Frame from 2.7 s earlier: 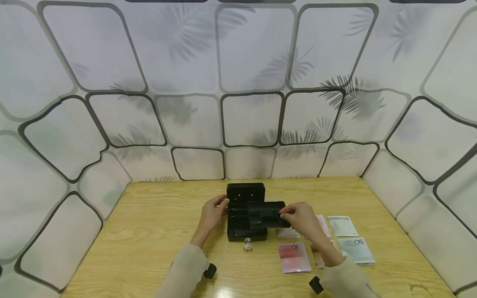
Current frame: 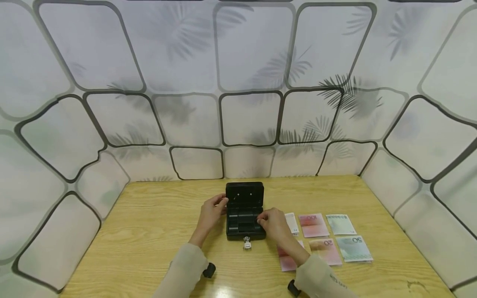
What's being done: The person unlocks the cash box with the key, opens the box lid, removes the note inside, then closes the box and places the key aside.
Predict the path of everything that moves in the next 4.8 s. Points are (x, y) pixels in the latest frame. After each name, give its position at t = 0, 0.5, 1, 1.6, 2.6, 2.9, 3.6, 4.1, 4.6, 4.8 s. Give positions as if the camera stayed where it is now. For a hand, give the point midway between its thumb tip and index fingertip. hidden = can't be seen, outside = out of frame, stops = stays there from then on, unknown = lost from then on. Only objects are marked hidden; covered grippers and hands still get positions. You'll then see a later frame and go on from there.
black metal cash box with hinged lid: (245, 207) (245, 207) (245, 207) (245, 207) (245, 207) (245, 207) (245, 213) (245, 218) stops
left hand: (227, 196) (227, 196) (227, 194) (225, 185) (227, 184) (228, 188) (230, 205) (230, 217) (230, 224) (230, 224)
right hand: (257, 220) (257, 220) (262, 209) (266, 183) (260, 183) (260, 187) (261, 204) (261, 217) (260, 224) (260, 224)

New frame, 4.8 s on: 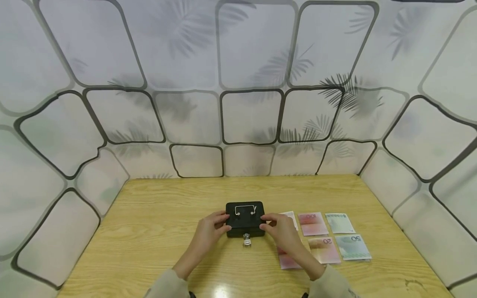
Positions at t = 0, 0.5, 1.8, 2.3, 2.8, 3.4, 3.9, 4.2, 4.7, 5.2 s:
right hand: (260, 222) (264, 227) (243, 245) (243, 244) (244, 245) (245, 246) (246, 244) (244, 243) (242, 245) (242, 241)

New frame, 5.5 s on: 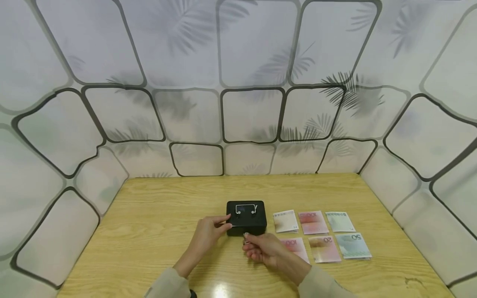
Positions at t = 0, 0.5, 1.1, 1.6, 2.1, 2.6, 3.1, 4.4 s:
right hand: (243, 239) (243, 244) (246, 244) (247, 244) (248, 245) (246, 244) (247, 256) unknown

